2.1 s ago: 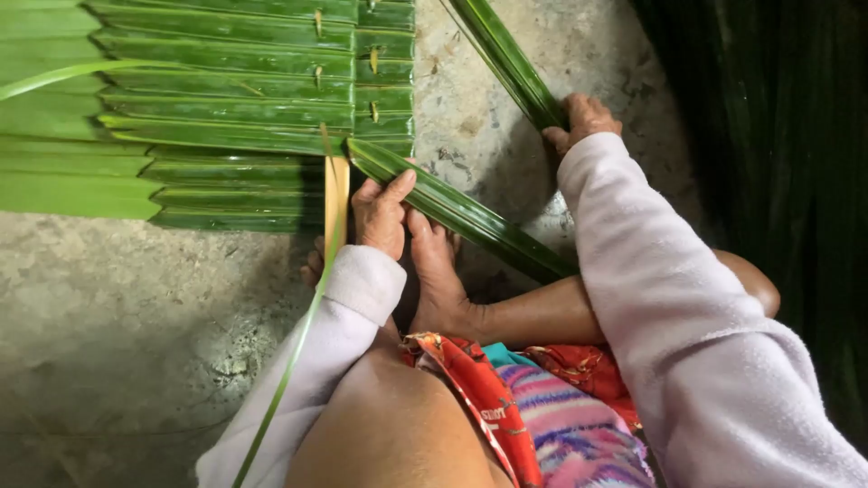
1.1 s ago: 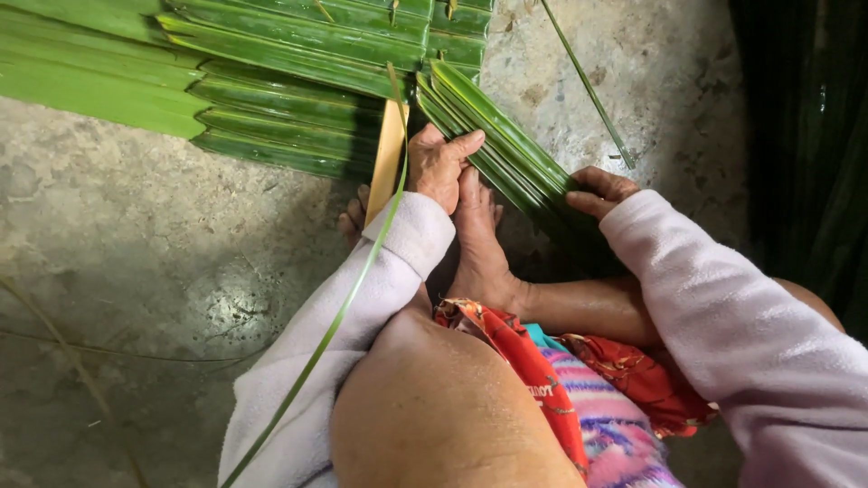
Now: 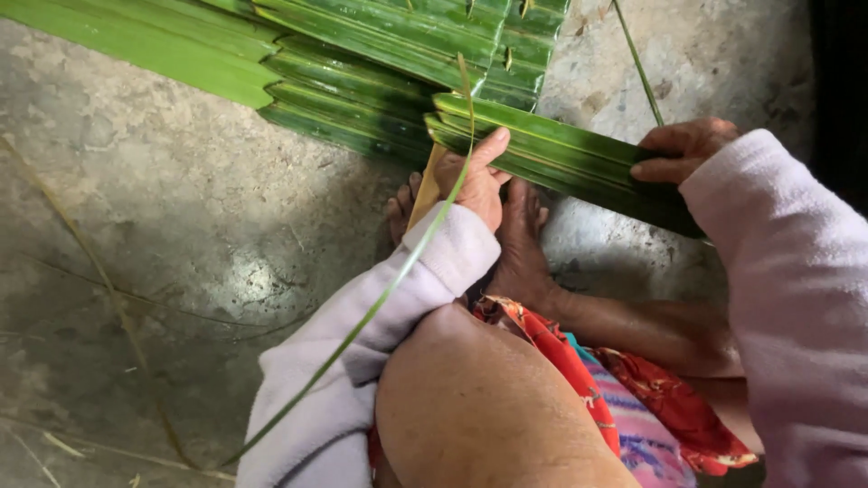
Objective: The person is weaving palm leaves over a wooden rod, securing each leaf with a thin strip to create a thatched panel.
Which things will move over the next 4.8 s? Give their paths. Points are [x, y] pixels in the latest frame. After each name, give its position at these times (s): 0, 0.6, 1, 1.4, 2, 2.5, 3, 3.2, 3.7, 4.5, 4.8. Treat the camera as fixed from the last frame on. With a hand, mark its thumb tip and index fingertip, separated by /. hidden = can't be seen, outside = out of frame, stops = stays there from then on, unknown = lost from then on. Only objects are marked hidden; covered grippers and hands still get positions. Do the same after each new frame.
long green palm leaf: [576, 174] [474, 160] [463, 151] [459, 144] [459, 142] [463, 141] [462, 140] [464, 141] [457, 140] [469, 144] [475, 147]
left hand: [500, 139]/[493, 132] [319, 116]/[293, 96] [308, 99]/[287, 98] [312, 88]/[300, 95] [377, 117]/[387, 119] [402, 119]/[409, 121] [410, 114]/[417, 119] [406, 113]/[419, 115] [409, 109]/[384, 113] [407, 110]/[380, 129] [412, 110]/[408, 119]
right hand: [649, 175]/[640, 161] [517, 166]/[512, 151] [501, 155]/[515, 131] [499, 148]/[501, 129] [489, 146]/[494, 116] [488, 142]/[495, 114] [485, 143]/[490, 121] [485, 144]/[490, 118] [481, 141]/[490, 113] [486, 171]/[496, 124] [481, 165]/[498, 123]

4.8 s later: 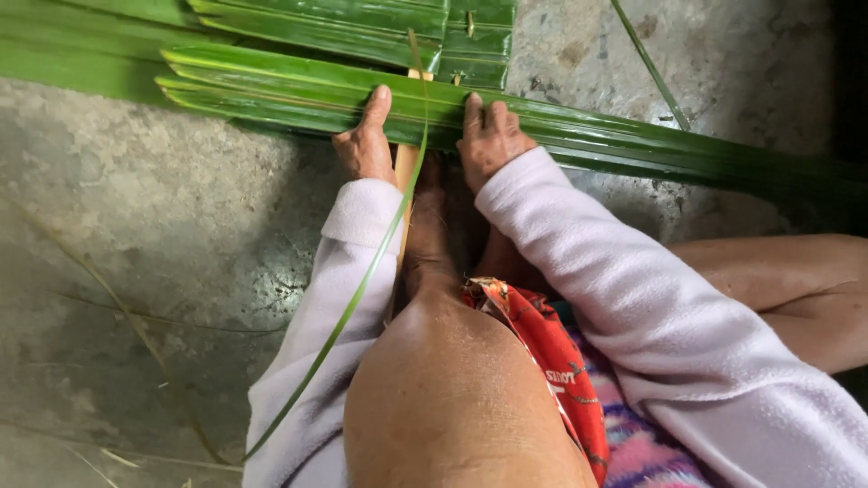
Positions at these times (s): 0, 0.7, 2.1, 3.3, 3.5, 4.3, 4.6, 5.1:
long green palm leaf: [454, 122] [453, 110] [337, 110] [319, 117] [315, 119] [319, 116] [302, 123] [301, 130]
left hand: [379, 93]/[381, 103] [393, 78]/[375, 93] [382, 83]/[378, 103] [340, 141]/[388, 120] [343, 147]/[394, 122] [297, 118]/[290, 110] [281, 110]/[263, 112] [247, 102]/[253, 97]
right hand: [466, 139]/[476, 92] [408, 114]/[468, 96] [377, 110]/[401, 104] [391, 111]/[400, 100] [395, 117]/[402, 106] [409, 113]/[423, 107] [410, 118]/[422, 109] [399, 121]/[414, 113]

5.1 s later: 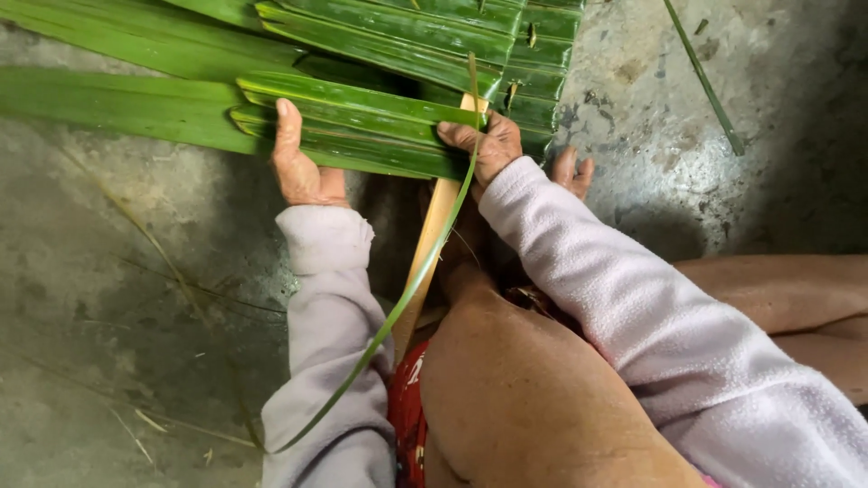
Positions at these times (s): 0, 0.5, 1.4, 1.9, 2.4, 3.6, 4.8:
long green palm leaf: [339, 129] [339, 123] [348, 145] [354, 144] [352, 139] [362, 146] [352, 137]
left hand: [289, 97]/[293, 91] [290, 96]/[278, 92] [313, 131]/[302, 135] [314, 135]/[324, 136] [315, 124]/[311, 152] [321, 140]/[332, 148] [309, 127]/[307, 153]
right hand: [438, 129]/[453, 122] [442, 133]/[447, 116] [460, 123]/[467, 107] [461, 112]/[469, 100] [465, 103]/[496, 89] [493, 96]/[489, 95] [473, 123]/[449, 91]

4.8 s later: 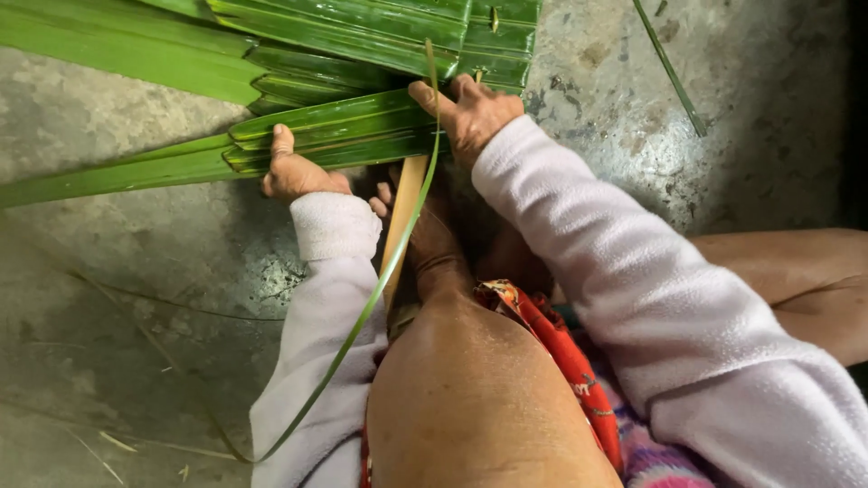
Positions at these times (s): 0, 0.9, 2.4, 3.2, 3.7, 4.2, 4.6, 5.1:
long green palm leaf: [319, 137] [317, 133] [312, 126] [304, 109] [310, 116] [313, 119] [311, 122] [322, 120]
left hand: [274, 130]/[277, 156] [277, 129]/[285, 147] [270, 121]/[282, 115] [246, 97]/[257, 92] [259, 77]/[250, 93] [261, 89]/[257, 108] [257, 90]/[252, 121] [263, 120]/[268, 129]
right hand: [440, 115]/[413, 84] [456, 62]/[423, 67] [455, 143]/[433, 66] [426, 148]/[454, 89] [445, 127]/[420, 107] [483, 96]/[412, 82] [529, 103]/[439, 78] [490, 120]/[447, 81]

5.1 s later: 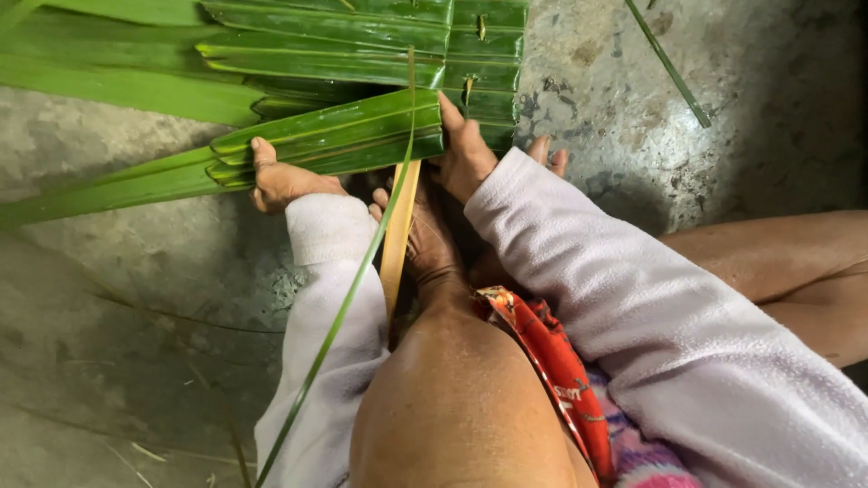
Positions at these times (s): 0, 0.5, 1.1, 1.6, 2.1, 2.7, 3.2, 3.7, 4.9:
long green palm leaf: [305, 141] [297, 129] [297, 130] [294, 133] [283, 111] [282, 119] [280, 112] [280, 113] [279, 93]
left hand: [251, 147]/[258, 154] [243, 122]/[245, 151] [252, 121]/[251, 149] [251, 122]/[254, 145] [226, 102]/[229, 130] [232, 108]/[245, 133] [229, 92]/[244, 100] [224, 95]/[239, 104] [230, 77]/[232, 88]
right hand: [468, 125]/[426, 89] [421, 162]/[436, 98] [403, 101]/[426, 57] [409, 84]/[414, 51] [415, 130]/[428, 54] [447, 155]/[426, 54] [437, 146]/[424, 51] [429, 93]/[420, 54] [427, 73]/[425, 65]

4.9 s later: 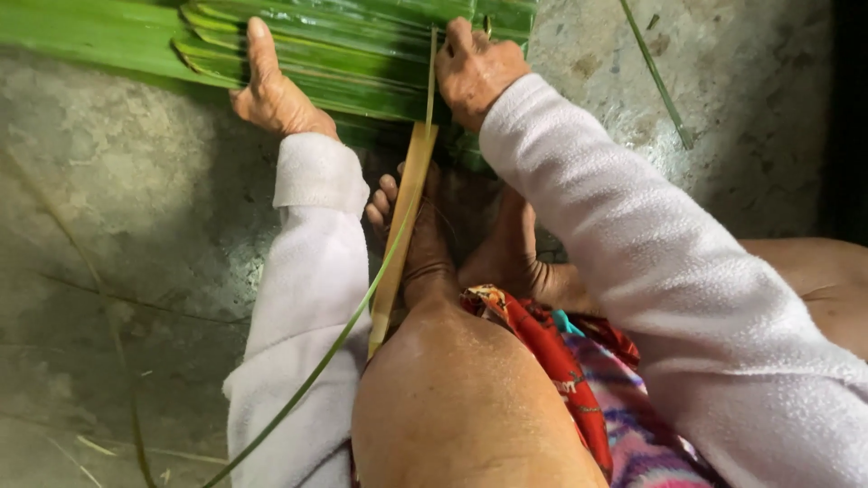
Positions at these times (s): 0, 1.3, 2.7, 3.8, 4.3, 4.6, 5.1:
long green palm leaf: [298, 62] [306, 71] [338, 83] [332, 84] [328, 85] [324, 81] [329, 76]
left hand: [252, 37]/[246, 50] [264, 36]/[261, 59] [287, 56]/[279, 73] [287, 51]/[288, 68] [300, 51]/[302, 82] [393, 78]/[393, 76] [404, 79]/[393, 76]
right hand: [454, 66]/[453, 57] [448, 133]/[464, 40] [461, 58]/[487, 44] [437, 52]/[466, 60] [443, 56]/[468, 46] [442, 56]/[460, 49] [438, 55]/[479, 53]

